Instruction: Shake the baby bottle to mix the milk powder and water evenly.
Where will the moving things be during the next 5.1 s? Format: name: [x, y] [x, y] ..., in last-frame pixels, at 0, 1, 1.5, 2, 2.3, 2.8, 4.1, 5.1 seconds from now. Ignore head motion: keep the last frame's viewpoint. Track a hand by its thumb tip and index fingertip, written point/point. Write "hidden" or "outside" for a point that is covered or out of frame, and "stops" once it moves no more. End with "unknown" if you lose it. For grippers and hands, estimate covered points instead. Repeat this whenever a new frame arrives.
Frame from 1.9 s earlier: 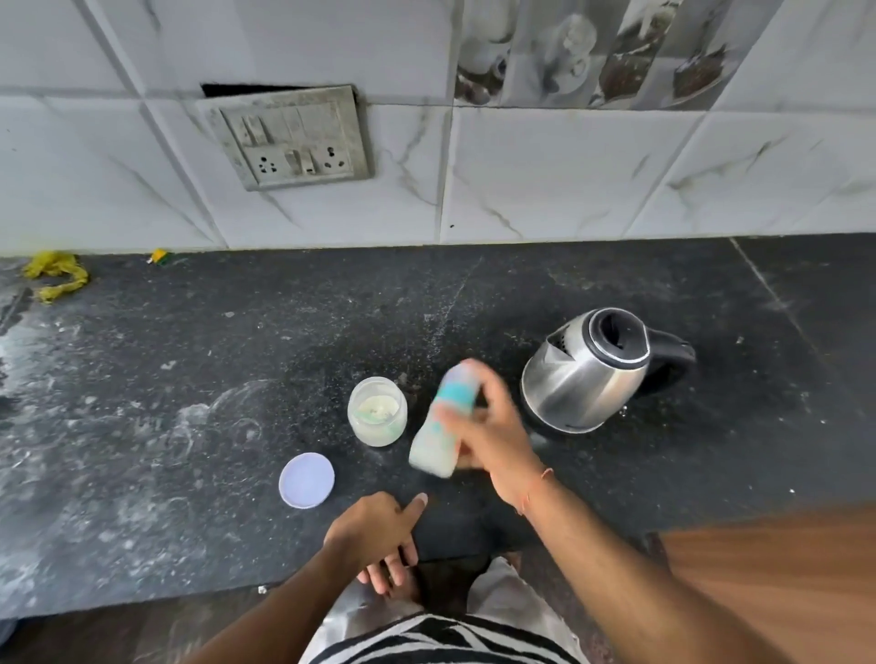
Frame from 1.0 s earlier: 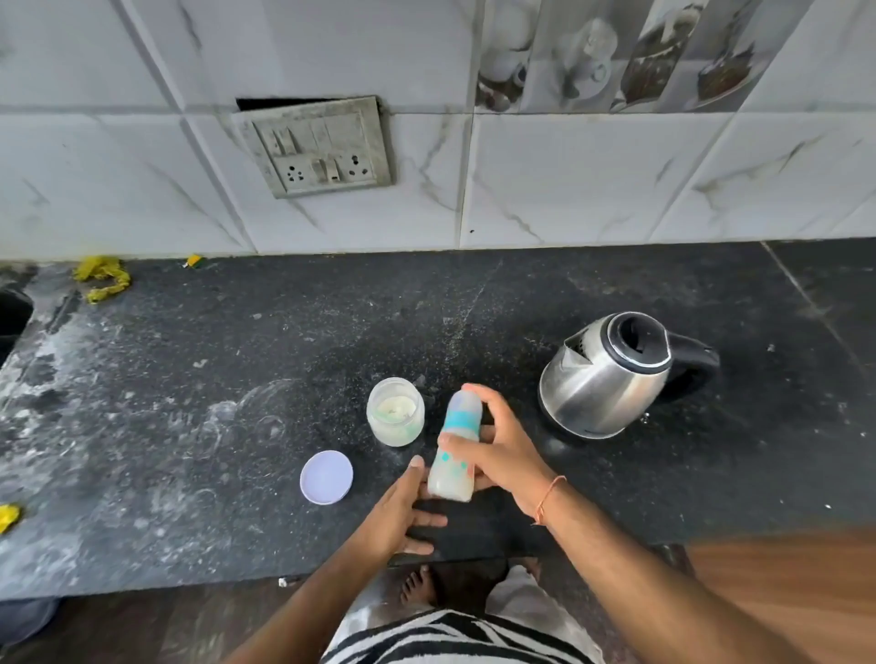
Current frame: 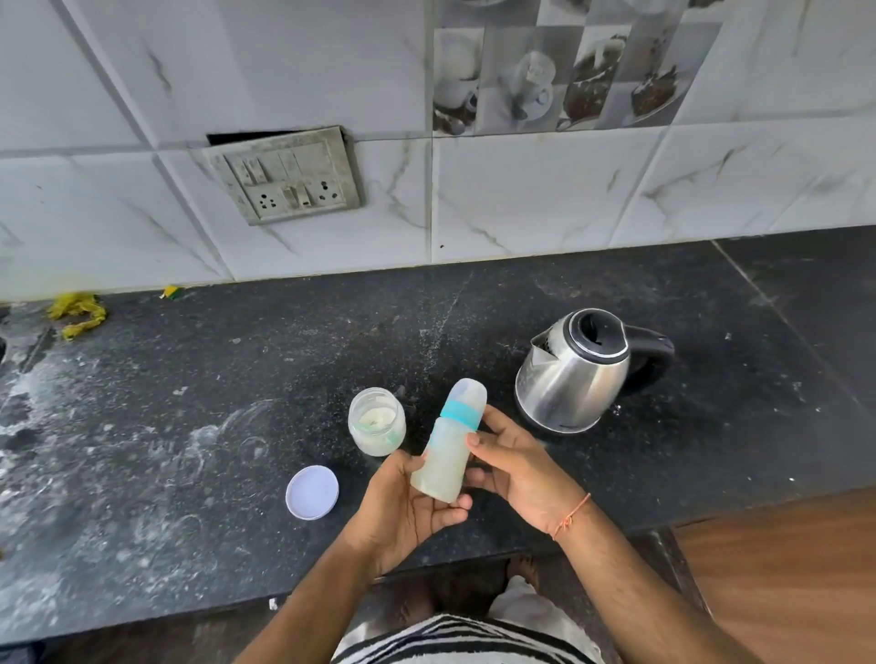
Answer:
baby bottle with blue collar: [450, 441] [450, 429] [456, 416] [449, 405] [434, 433] [448, 416] [428, 462] [440, 469]
left hand: [433, 459]/[467, 459] [409, 500]/[419, 530] [412, 493]/[418, 532] [411, 491]/[419, 533] [409, 491]/[416, 535] [410, 487]/[417, 537] [413, 516]/[418, 525] [445, 498]/[442, 435]
right hand: [462, 441]/[453, 411] [437, 407]/[468, 379] [440, 396]/[476, 365] [432, 391]/[461, 359] [419, 393]/[446, 365] [435, 387]/[463, 368] [408, 443]/[428, 416] [433, 430]/[402, 469]

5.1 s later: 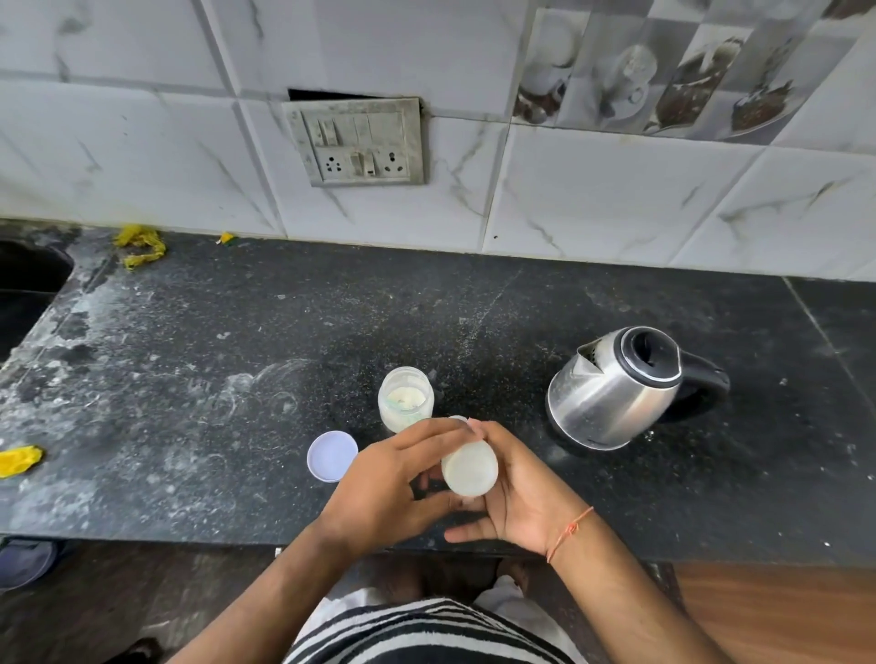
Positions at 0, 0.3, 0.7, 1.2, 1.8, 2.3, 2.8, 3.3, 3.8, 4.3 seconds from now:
baby bottle with blue collar: [468, 460] [472, 448] [477, 434] [502, 419] [464, 459] [466, 456] [462, 457] [471, 444] [457, 458] [471, 455]
left hand: [468, 490]/[477, 428] [452, 486]/[466, 404] [410, 509]/[426, 493] [438, 525]/[443, 450] [440, 531]/[442, 449] [440, 531]/[438, 450] [441, 531]/[439, 451] [442, 532]/[441, 447] [443, 533]/[436, 457] [443, 533]/[441, 447]
right hand: [467, 420]/[429, 453] [475, 407]/[465, 395] [466, 406]/[486, 393] [494, 394]/[512, 401] [478, 392]/[501, 390] [480, 390]/[503, 388] [466, 391]/[488, 386] [477, 385]/[498, 383] [457, 392]/[478, 388] [472, 388]/[492, 387]

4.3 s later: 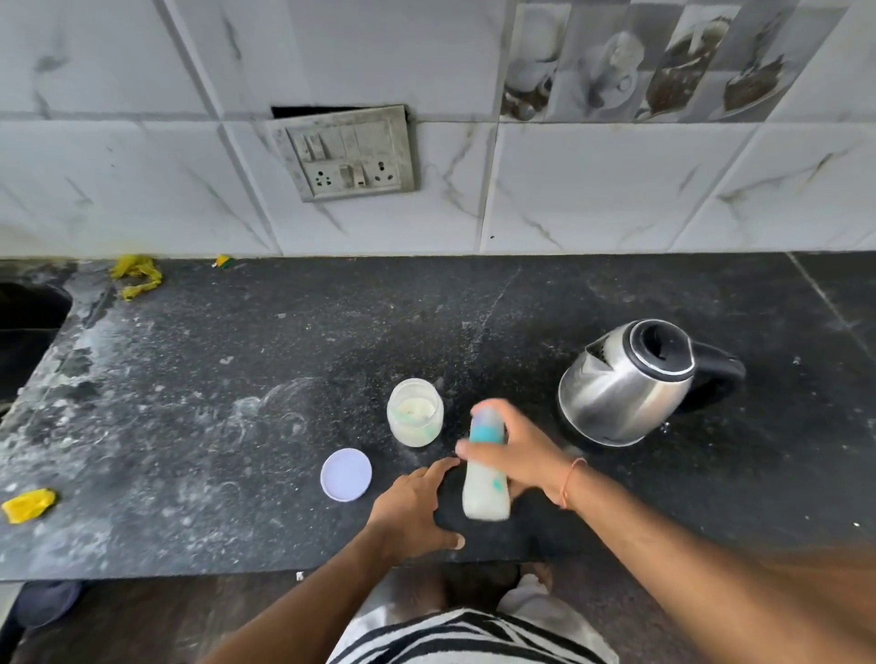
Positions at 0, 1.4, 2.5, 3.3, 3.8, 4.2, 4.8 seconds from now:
baby bottle with blue collar: [486, 464] [495, 458] [495, 451] [494, 441] [516, 432] [490, 473] [482, 464]
left hand: [464, 545]/[454, 457] [464, 545]/[457, 461] [464, 544]/[455, 467] [457, 454]/[490, 472] [499, 516]/[475, 450] [463, 554]/[451, 463] [469, 546]/[450, 462]
right hand: [481, 397]/[502, 393] [493, 394]/[511, 392] [489, 403]/[511, 391] [484, 417]/[503, 390] [513, 419]/[543, 382] [477, 445]/[498, 408] [472, 434]/[493, 401]

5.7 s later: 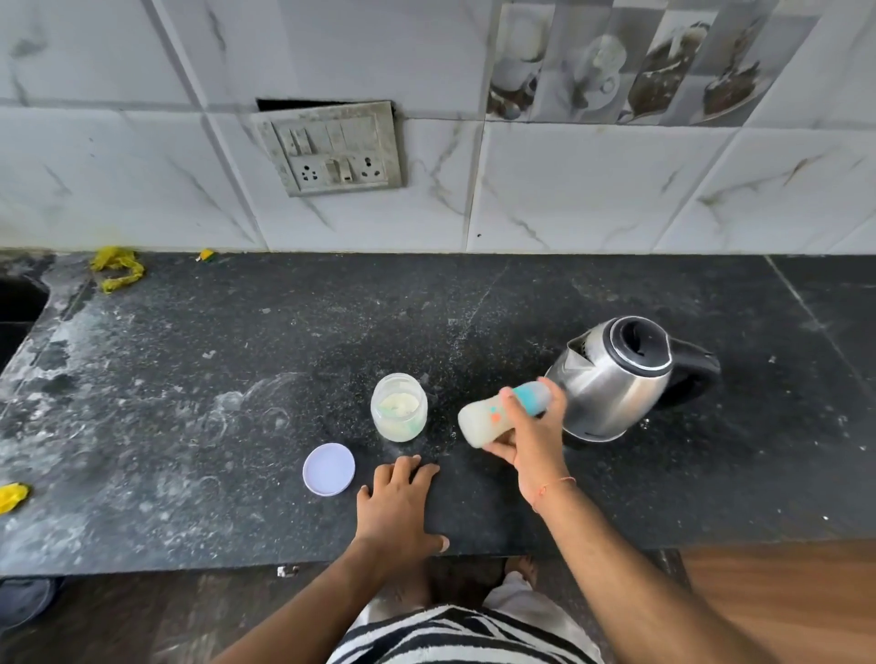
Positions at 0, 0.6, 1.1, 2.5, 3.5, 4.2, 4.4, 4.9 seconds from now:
baby bottle with blue collar: [502, 413] [497, 416] [483, 415] [499, 431] [504, 420] [502, 395] stops
left hand: [450, 539]/[435, 456] [450, 539]/[437, 458] [450, 537]/[436, 459] [493, 471]/[493, 443] [506, 444]/[496, 402] [496, 416]/[492, 381] [494, 419]/[492, 382] [483, 467]/[473, 416]
right hand: [493, 398]/[520, 380] [492, 394]/[518, 376] [470, 403]/[496, 380] [489, 427]/[511, 383] [503, 446]/[514, 405] [530, 445]/[515, 388] [527, 449]/[516, 391] [516, 481]/[508, 432]

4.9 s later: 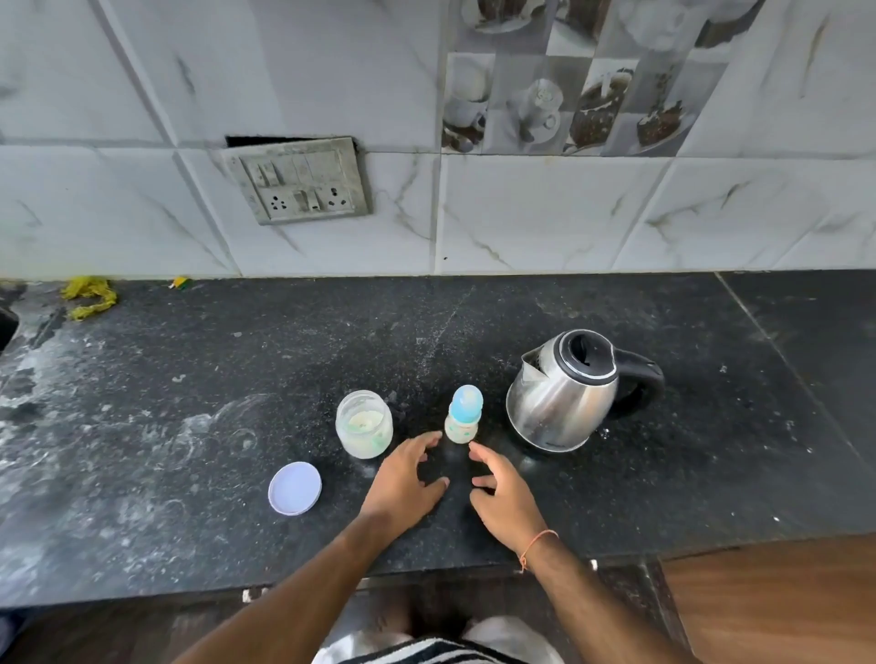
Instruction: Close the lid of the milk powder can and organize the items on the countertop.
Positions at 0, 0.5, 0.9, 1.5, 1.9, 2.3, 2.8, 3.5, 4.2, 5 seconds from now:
round lavender lid: [294, 489] [294, 489] [293, 489] [330, 483] [377, 443] [360, 410] [350, 408] stops
left hand: [446, 480]/[436, 431] [347, 530]/[319, 478] [314, 514]/[278, 457] [331, 494]/[337, 467] [342, 447]/[340, 463] [383, 453]/[359, 392] [380, 448]/[366, 397] stops
right hand: [478, 493]/[470, 445] [418, 512]/[404, 474] [362, 514]/[356, 476] [326, 522]/[335, 458] [368, 477]/[370, 407] [360, 438]/[345, 381] [331, 435]/[366, 391] [345, 407]/[362, 386] [354, 406]/[385, 393] [340, 433]/[370, 395]

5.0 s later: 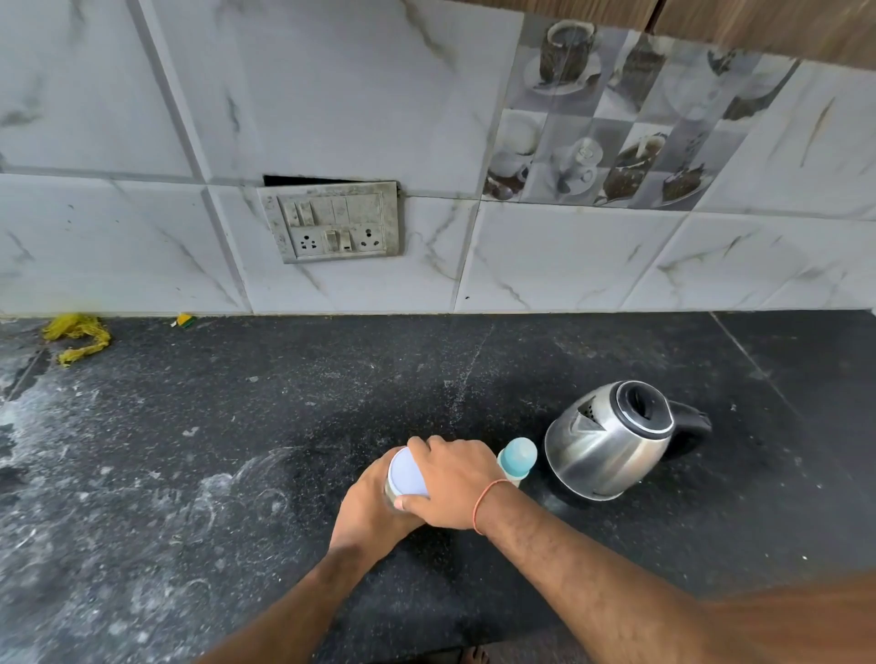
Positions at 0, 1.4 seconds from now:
round lavender lid: [409, 472] [415, 450]
clear milk powder jar: [400, 487] [428, 468]
right hand: [398, 496]/[422, 451] [608, 490]/[653, 438]

